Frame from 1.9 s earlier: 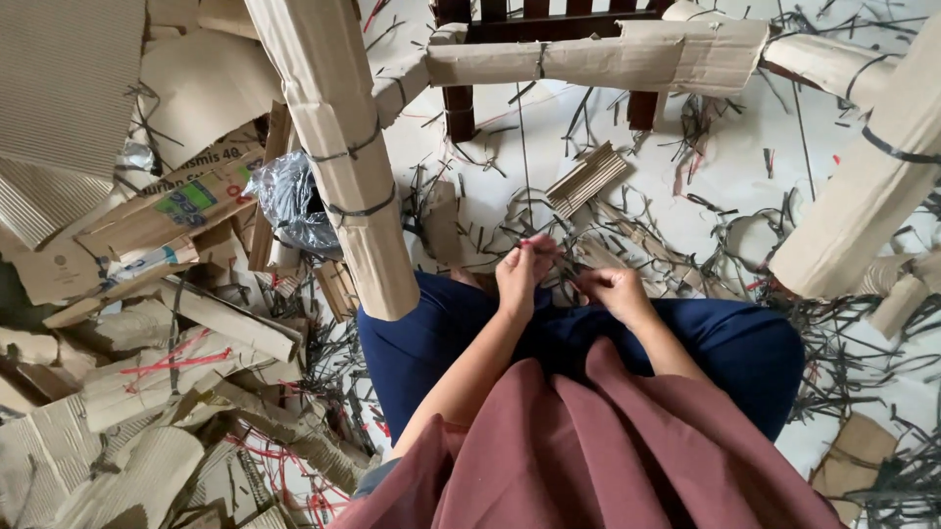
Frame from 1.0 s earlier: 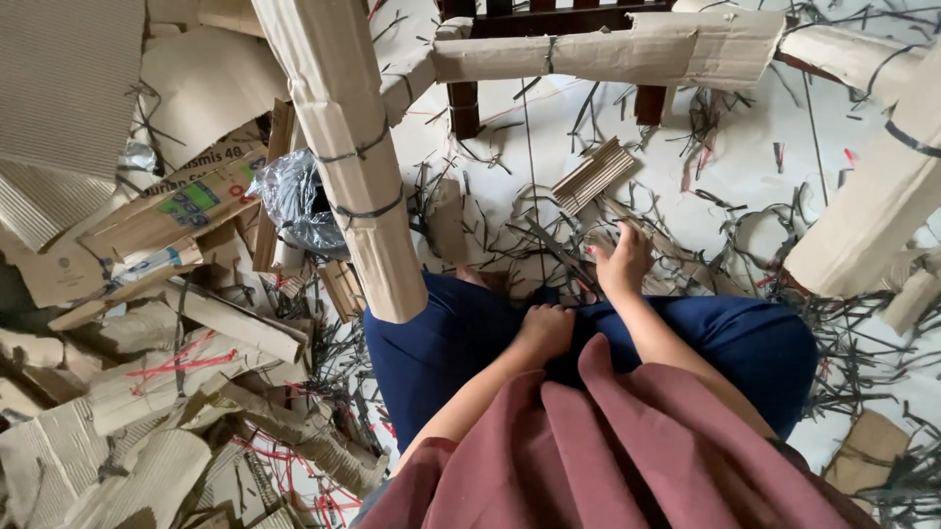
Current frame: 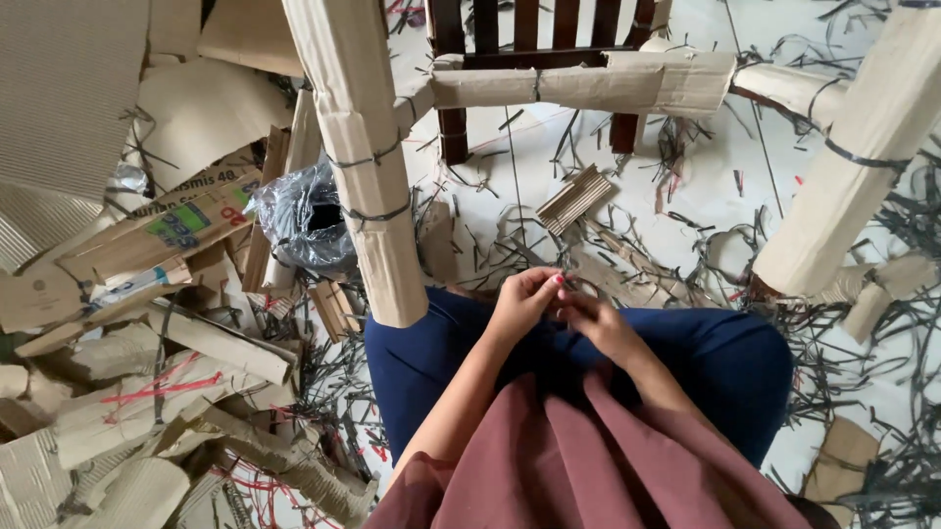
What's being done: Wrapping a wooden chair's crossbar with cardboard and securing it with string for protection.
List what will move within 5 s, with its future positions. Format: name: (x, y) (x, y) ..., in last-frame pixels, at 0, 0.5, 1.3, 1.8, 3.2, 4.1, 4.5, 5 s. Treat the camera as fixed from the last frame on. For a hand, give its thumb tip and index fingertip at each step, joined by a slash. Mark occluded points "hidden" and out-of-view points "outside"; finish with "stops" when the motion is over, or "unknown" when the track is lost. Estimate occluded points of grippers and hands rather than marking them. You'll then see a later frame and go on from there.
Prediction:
black plastic string piece: (563, 287) (530, 118) (474, 114) (460, 116) (474, 122) (471, 119) (475, 115) (462, 119)
left hand: (560, 282)/(566, 276) (517, 192)/(525, 191) (477, 130)/(478, 133) (473, 141)/(479, 141) (491, 129)/(469, 126) (497, 123)/(484, 119) (488, 119)/(481, 109) (470, 128)/(459, 113)
right hand: (564, 310)/(556, 310) (519, 152)/(518, 143) (461, 76)/(470, 92) (446, 93)/(451, 85) (451, 110)/(453, 116) (450, 116)/(450, 98) (456, 124)/(463, 127) (460, 104)/(463, 103)

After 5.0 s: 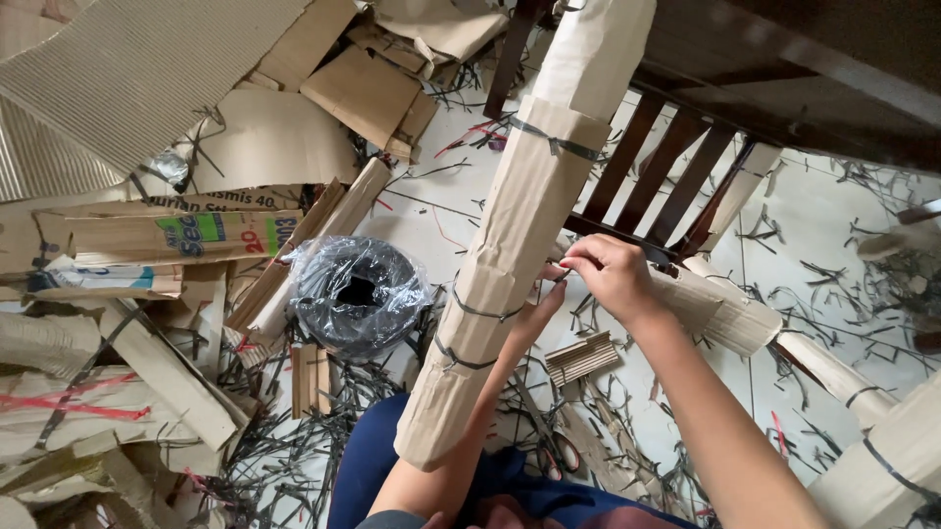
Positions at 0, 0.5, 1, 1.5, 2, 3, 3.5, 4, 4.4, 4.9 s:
black plastic string piece: (562, 273) (547, 274) (554, 269) (569, 260) (570, 241) (576, 233) (571, 242) (567, 239) (563, 243) (578, 275)
left hand: (567, 286)/(563, 268) (553, 277)/(542, 280) (551, 277)/(557, 295) (560, 305)/(581, 313) (560, 260)/(570, 254) (565, 242)/(571, 237) (574, 248)/(563, 245) (566, 243)/(563, 258) (557, 271)/(560, 277) (547, 306)/(550, 320)
right hand: (563, 259)/(568, 260) (559, 276)/(557, 289) (561, 259)/(559, 264) (573, 231)/(570, 223) (578, 233)/(578, 221) (576, 241)/(574, 251) (577, 248)/(573, 251) (579, 243)/(579, 245) (567, 224)/(565, 218) (576, 324)/(573, 324)

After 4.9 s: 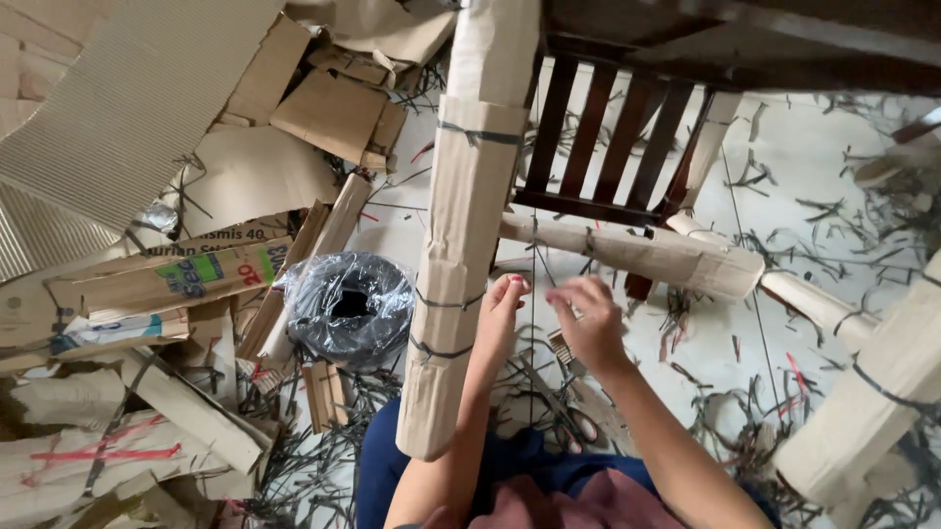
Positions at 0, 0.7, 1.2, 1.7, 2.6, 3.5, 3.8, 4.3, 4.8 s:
metal scissors: (562, 414) (565, 400) (607, 378) (594, 358) (614, 456) outside outside (641, 479) (615, 452)
black plastic string piece: (535, 247) (563, 224) (563, 224) (549, 239) (550, 227) stops
left hand: (521, 280)/(526, 293) (571, 361)/(562, 335) (559, 255)/(529, 236) (522, 251)/(517, 253) (546, 436)/(552, 399) (545, 520)/(546, 503) (541, 507)/(544, 502) (555, 511)/(552, 494) (573, 505)/(569, 497)
right hand: (552, 293)/(548, 293) (576, 426)/(585, 417) (600, 393)/(593, 394) (615, 368)/(593, 389) (605, 466)/(602, 482) outside outside (640, 508)/(656, 498) (667, 396)/(669, 395)

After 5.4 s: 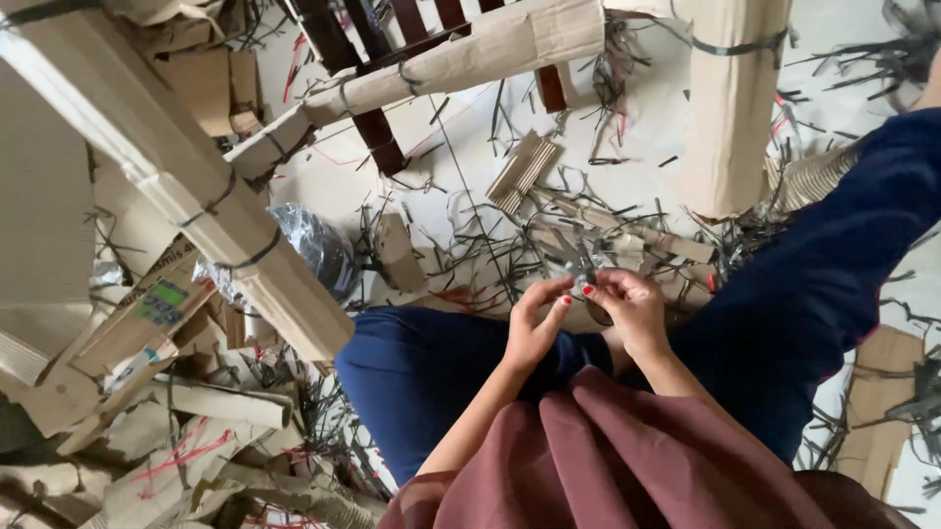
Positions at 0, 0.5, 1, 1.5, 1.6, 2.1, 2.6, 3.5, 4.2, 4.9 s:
black plastic string piece: (584, 272) (582, 305) (569, 283) (592, 251) (580, 244) (533, 289) (534, 263) (509, 32) (480, 49) (487, 96)
left hand: (570, 298)/(574, 282) (576, 308)/(574, 301) (553, 278)/(565, 283) (431, 250)/(439, 239) (439, 255)/(425, 239) (536, 279)/(523, 256) (485, 289)/(484, 272) (481, 262)/(476, 235) (482, 121)/(467, 106) (481, 107)/(499, 100)
right hand: (583, 289)/(594, 278) (584, 311)/(586, 305) (573, 274)/(575, 272) (597, 246)/(597, 245) (580, 255)/(580, 252) (543, 285)/(541, 280) (577, 232)/(574, 228) (507, 70)/(507, 67) (459, 39)/(483, 50) (465, 75)/(453, 49)

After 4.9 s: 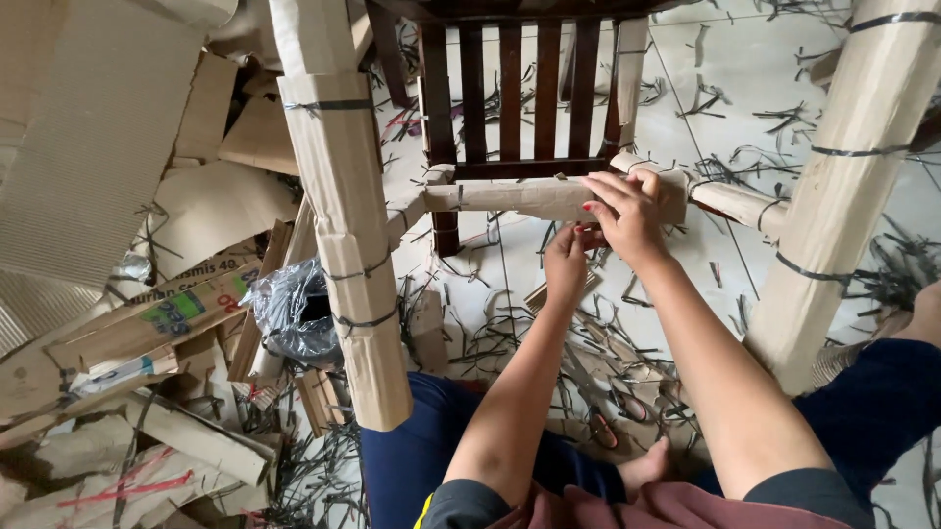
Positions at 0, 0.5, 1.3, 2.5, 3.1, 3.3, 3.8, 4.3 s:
black plastic string piece: (591, 220) (591, 211) (601, 185) (575, 194) (579, 204) (587, 202) (592, 202) (582, 201)
left hand: (578, 226)/(594, 225) (587, 250)/(593, 247) (601, 234)/(606, 226) (573, 194)/(567, 204) (580, 224)/(566, 197) (600, 224)/(586, 208) (588, 235)/(587, 237) (571, 221)/(572, 224)
right hand: (582, 201)/(579, 179) (600, 209)/(586, 189) (617, 185)/(614, 176) (595, 202)/(587, 203) (601, 205)/(594, 213) (599, 201)/(595, 212) (602, 177)/(598, 182) (599, 195)/(597, 194)

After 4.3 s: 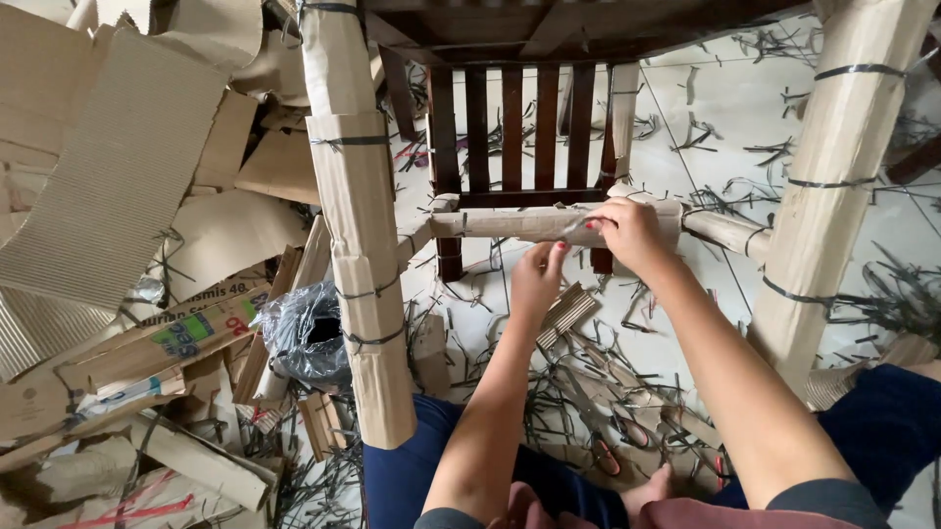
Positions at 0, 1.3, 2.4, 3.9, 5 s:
black plastic string piece: (575, 226) (600, 188) (582, 223) (586, 218) (584, 234)
left hand: (564, 246)/(566, 248) (573, 255)/(578, 254) (581, 235)/(572, 214) (597, 234)/(588, 228) (579, 287)/(580, 282)
right hand: (591, 221)/(589, 220) (593, 194)/(594, 197) (594, 240)/(596, 248) (601, 228)/(588, 228) (602, 198)/(593, 208)

